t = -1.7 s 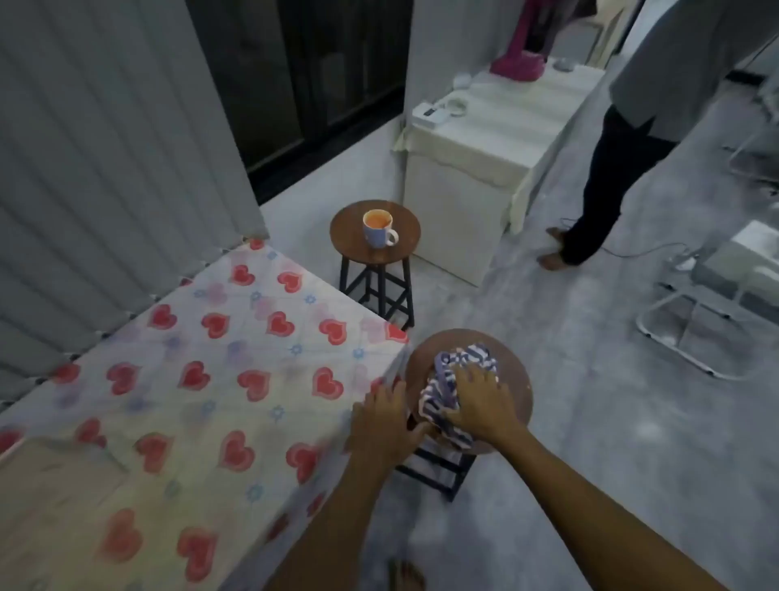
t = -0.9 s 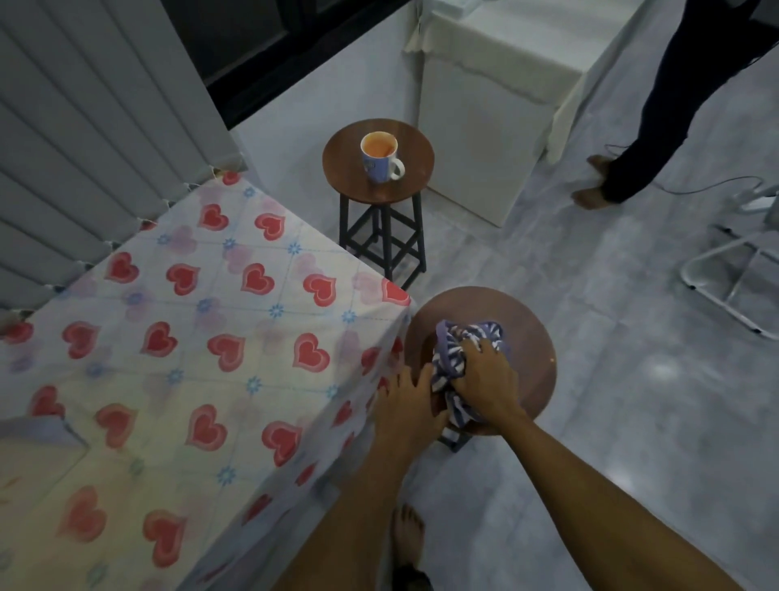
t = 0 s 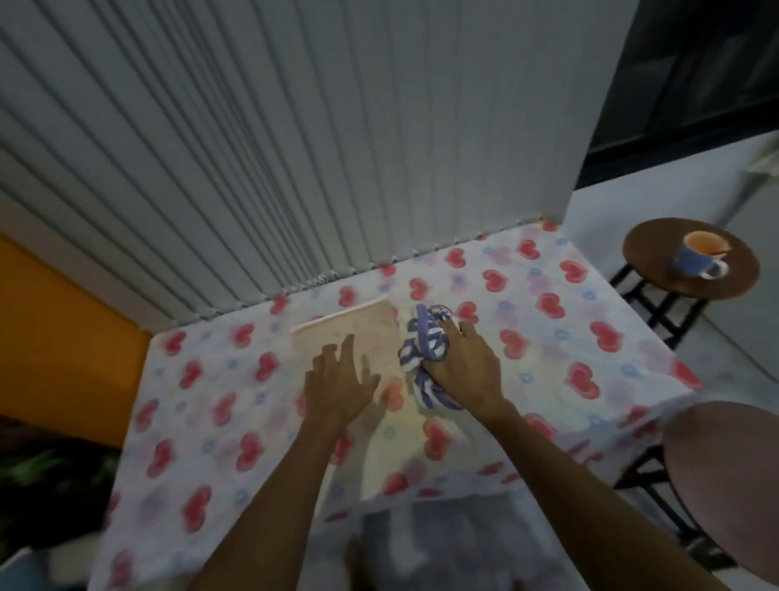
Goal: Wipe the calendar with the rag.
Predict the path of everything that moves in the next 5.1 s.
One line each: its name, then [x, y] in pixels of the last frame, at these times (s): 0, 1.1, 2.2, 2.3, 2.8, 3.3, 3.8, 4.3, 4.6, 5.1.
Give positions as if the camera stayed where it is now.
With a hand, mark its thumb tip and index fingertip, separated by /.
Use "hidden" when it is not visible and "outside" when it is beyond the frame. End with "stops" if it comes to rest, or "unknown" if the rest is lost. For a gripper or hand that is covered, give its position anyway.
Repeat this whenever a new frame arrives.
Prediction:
blue and white striped rag: [426, 353] [345, 375] [348, 367] [349, 366] [366, 348] [352, 317] [355, 317] [354, 310] stops
beige desk calendar: [353, 344] [353, 344] [367, 340] [369, 340] [369, 328] [366, 318] [361, 318] [357, 318] [358, 320] [354, 332]
left hand: [378, 371]/[347, 334] [336, 335]/[340, 305] [295, 321]/[303, 333] [302, 322]/[302, 321] [301, 306]/[313, 317] [303, 306]/[315, 321] [303, 308]/[317, 319] [303, 313]/[318, 324] [302, 314]/[317, 323] [298, 321]/[312, 329]
right hand: [420, 356]/[435, 322] [340, 374]/[353, 374] [344, 369]/[361, 364] [342, 367]/[360, 363] [349, 358]/[376, 346] [317, 338]/[336, 306] [329, 335]/[343, 310] [335, 318]/[351, 298] [335, 321]/[353, 302] [335, 311]/[354, 297]

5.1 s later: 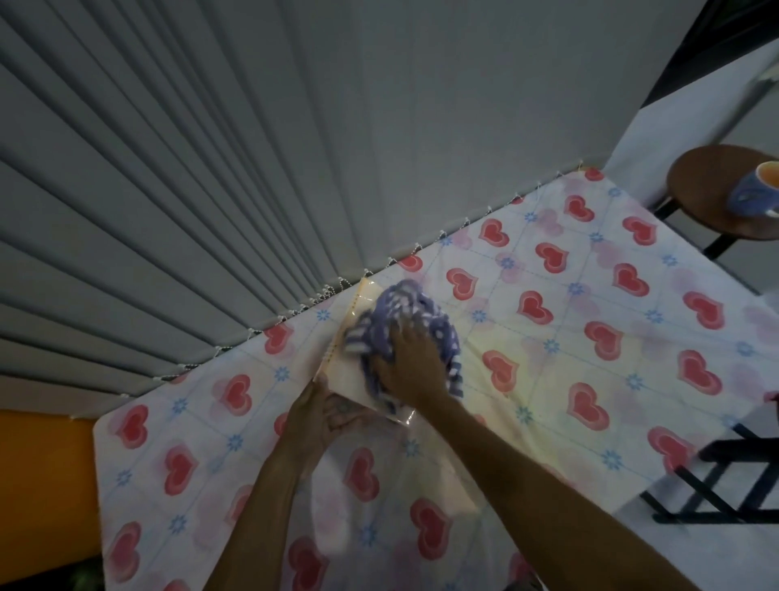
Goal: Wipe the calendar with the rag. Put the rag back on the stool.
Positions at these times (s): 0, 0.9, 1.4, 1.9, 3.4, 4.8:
blue and white striped rag: [404, 339] [418, 373] [410, 381] [412, 372] [491, 364] [671, 353]
beige desk calendar: [380, 351] [382, 350] [399, 325] [412, 319] [399, 337] [387, 357]
left hand: [325, 375]/[342, 376] [330, 388]/[343, 388] [340, 362]/[360, 366] [356, 354]/[377, 359] [326, 339]/[341, 346] [682, 409]/[642, 348]
right hand: [374, 349]/[389, 319] [416, 375]/[419, 357] [386, 422]/[389, 373] [395, 398]/[405, 361] [535, 349]/[529, 337] outside

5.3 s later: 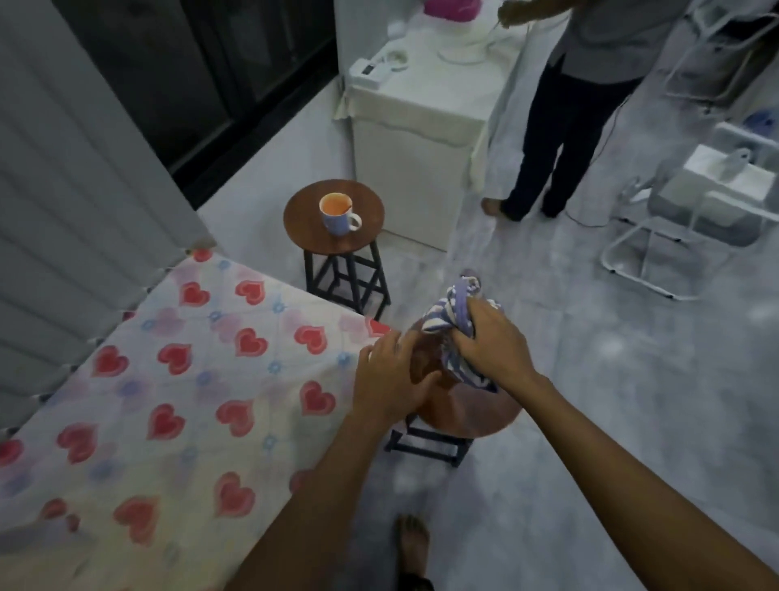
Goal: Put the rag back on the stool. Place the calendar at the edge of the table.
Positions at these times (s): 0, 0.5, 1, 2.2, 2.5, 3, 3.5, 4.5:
blue and white striped rag: [460, 327] [460, 353] [462, 350] [462, 350] [462, 350] hidden hidden hidden
beige desk calendar: [34, 558] [34, 558] [34, 558] [26, 588] outside outside outside outside
left hand: [439, 373]/[416, 334] [446, 379]/[422, 344] [365, 394]/[335, 370] outside outside outside outside outside
right hand: [454, 324]/[456, 314] [449, 369]/[457, 339] [368, 374]/[381, 343] outside/[18, 525] outside outside outside outside

